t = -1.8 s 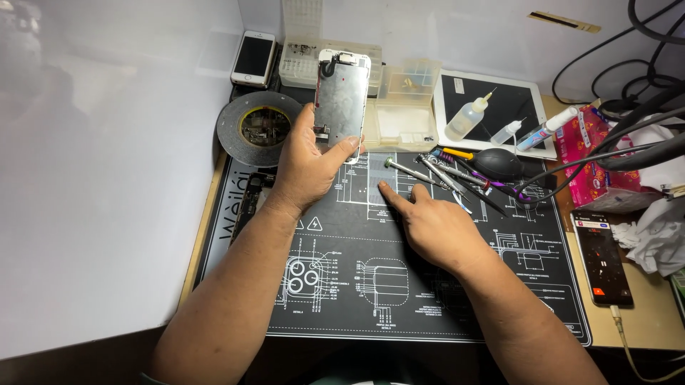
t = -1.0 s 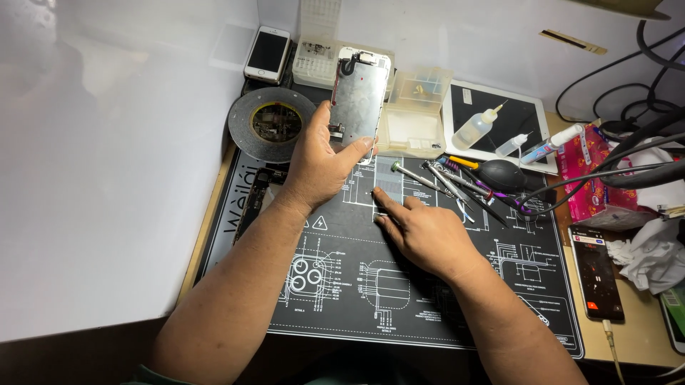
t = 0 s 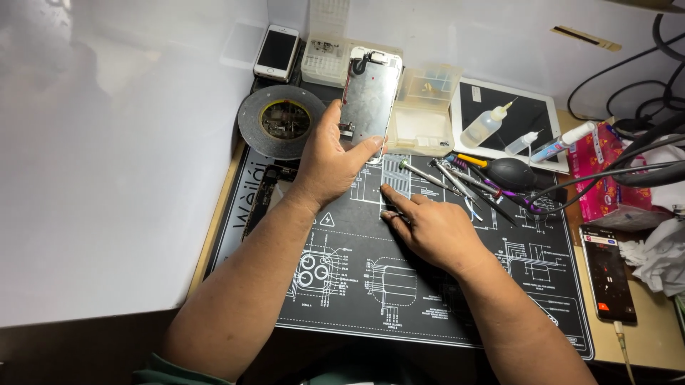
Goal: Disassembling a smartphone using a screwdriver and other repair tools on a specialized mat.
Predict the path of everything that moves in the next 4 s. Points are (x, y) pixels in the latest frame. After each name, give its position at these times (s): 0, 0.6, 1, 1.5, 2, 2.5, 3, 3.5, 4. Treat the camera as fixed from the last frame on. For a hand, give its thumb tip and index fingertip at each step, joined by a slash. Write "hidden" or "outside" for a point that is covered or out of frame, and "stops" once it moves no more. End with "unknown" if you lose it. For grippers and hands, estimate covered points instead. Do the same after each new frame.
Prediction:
white-framed phone screen assembly: (369, 103) (365, 122) (385, 143) (387, 147) (385, 148) (388, 151) stops
thin silver precision screwdriver: (400, 215) (438, 191) (436, 193) (436, 191) (444, 193) (438, 190) stops
left hand: (383, 141)/(374, 119) (385, 121)/(372, 124) (401, 142)/(387, 138) (404, 147)/(395, 143) (402, 147)/(394, 144) (405, 157)/(395, 144) (403, 160)/(395, 147) (399, 160)/(393, 148) (404, 159)/(399, 149)
right hand: (390, 218)/(385, 187) (435, 193)/(433, 181) (426, 193)/(424, 184) (429, 186)/(421, 179) stops

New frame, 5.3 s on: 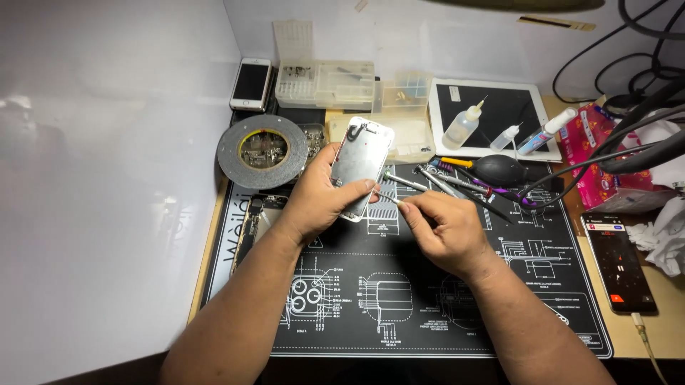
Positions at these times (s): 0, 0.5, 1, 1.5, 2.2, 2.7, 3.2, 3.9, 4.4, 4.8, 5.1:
white-framed phone screen assembly: (361, 167) (361, 170) (359, 169) (361, 168) (344, 155) (326, 140) (333, 145) (342, 162) (354, 180) stops
thin silver precision screwdriver: (408, 207) (406, 209) (406, 211) (410, 208) (412, 206) hidden hidden (426, 206) (415, 203) stops
left hand: (377, 186)/(364, 158) (372, 191)/(359, 161) (369, 187)/(357, 160) (371, 185)/(360, 157) (348, 166)/(338, 145) (345, 152)/(332, 133) (349, 157)/(336, 138) (367, 174)/(358, 155) (375, 178)/(372, 174) stops
right hand: (405, 202)/(395, 206) (399, 209)/(403, 205) (402, 205)/(402, 211) (406, 200)/(401, 211) (407, 201)/(394, 188) (396, 209)/(380, 198) (397, 214)/(373, 202) (413, 204)/(411, 192) (411, 202)/(402, 194) stops

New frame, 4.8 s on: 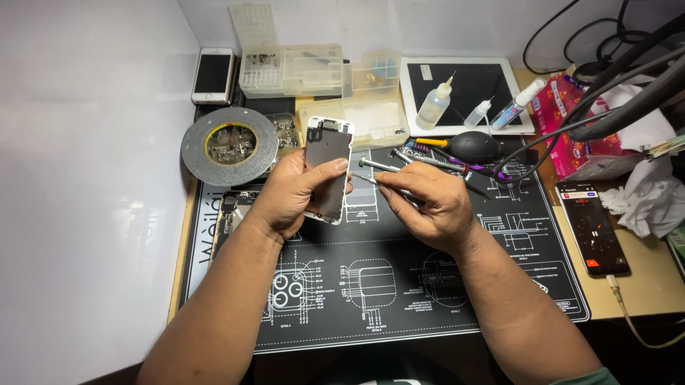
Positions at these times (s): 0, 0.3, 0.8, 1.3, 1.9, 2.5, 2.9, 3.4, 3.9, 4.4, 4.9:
right hand: (383, 185)/(374, 178) (385, 183)/(374, 176) (384, 183)/(373, 177) (385, 183)/(375, 176) (387, 184)/(375, 178) (386, 185)/(382, 189) (381, 190)/(385, 190) (383, 191)/(388, 195) (385, 188)/(383, 191) (381, 195)/(384, 181) (383, 191)/(385, 185)

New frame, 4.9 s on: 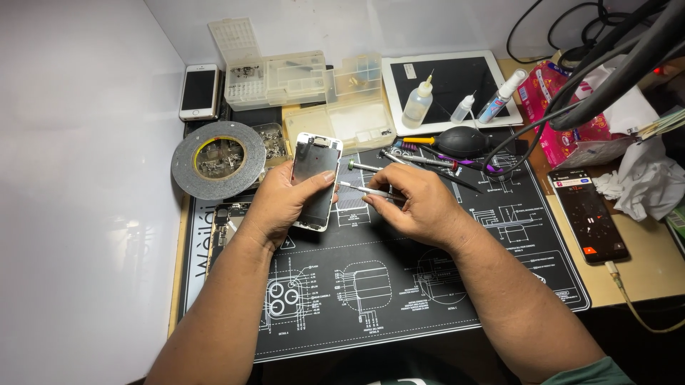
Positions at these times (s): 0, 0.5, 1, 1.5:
white-framed phone screen assembly: (315, 181) (269, 157) (276, 159) (291, 159)
left hand: (338, 175)/(328, 176) (290, 140)/(282, 144) (299, 147)/(293, 144) (294, 147)/(297, 131)
right hand: (369, 195)/(372, 188) (373, 196)/(355, 185) (366, 202)/(344, 194) (367, 202)/(363, 186)

